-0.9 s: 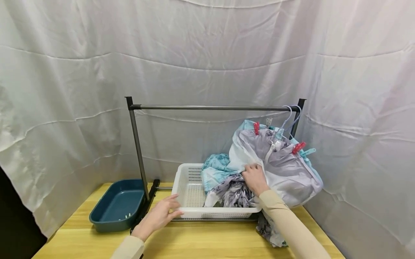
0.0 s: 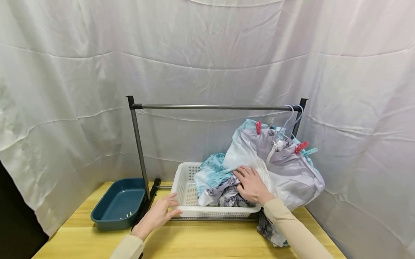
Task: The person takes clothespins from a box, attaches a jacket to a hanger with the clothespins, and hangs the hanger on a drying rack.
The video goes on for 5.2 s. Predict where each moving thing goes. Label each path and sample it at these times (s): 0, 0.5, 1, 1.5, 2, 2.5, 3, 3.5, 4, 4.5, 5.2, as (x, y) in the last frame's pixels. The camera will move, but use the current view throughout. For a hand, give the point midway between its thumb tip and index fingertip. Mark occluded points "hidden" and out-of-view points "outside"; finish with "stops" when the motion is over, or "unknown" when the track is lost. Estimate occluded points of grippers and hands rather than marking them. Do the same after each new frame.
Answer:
white perforated plastic basket: (213, 191) (213, 190) (213, 190) (209, 186) (203, 184) (200, 185) (199, 185) (200, 185) (199, 185) (197, 180) (187, 177)
bundle of teal and grey patterned clothes: (221, 183) (222, 183) (222, 184) (231, 177) (241, 171) (240, 175) (244, 175) (247, 176) (247, 176) (252, 177) (254, 184)
right hand: (236, 176) (211, 192) (219, 180) (230, 170) (248, 164) (245, 173) (232, 175) (222, 180) (228, 176) (235, 169) (235, 183)

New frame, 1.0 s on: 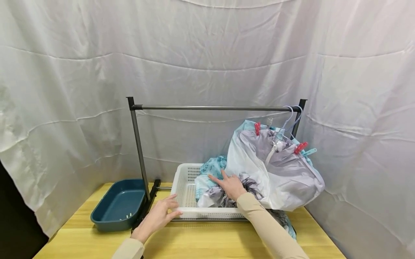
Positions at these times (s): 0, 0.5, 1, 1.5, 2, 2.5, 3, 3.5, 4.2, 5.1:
white perforated plastic basket: (213, 191) (209, 187) (203, 185) (200, 186) (199, 186) (200, 186) (199, 186) (197, 181) (186, 179) (187, 179)
bundle of teal and grey patterned clothes: (222, 185) (230, 178) (241, 172) (239, 176) (244, 176) (247, 177) (247, 177) (252, 177) (253, 185) (248, 188)
left hand: (183, 211) (179, 205) (171, 203) (166, 205) (166, 206) (166, 206) (166, 206) (165, 197) (154, 197) (155, 191)
right hand: (219, 181) (229, 171) (247, 164) (244, 174) (232, 176) (222, 181) (228, 177) (234, 170) (235, 184) (245, 181)

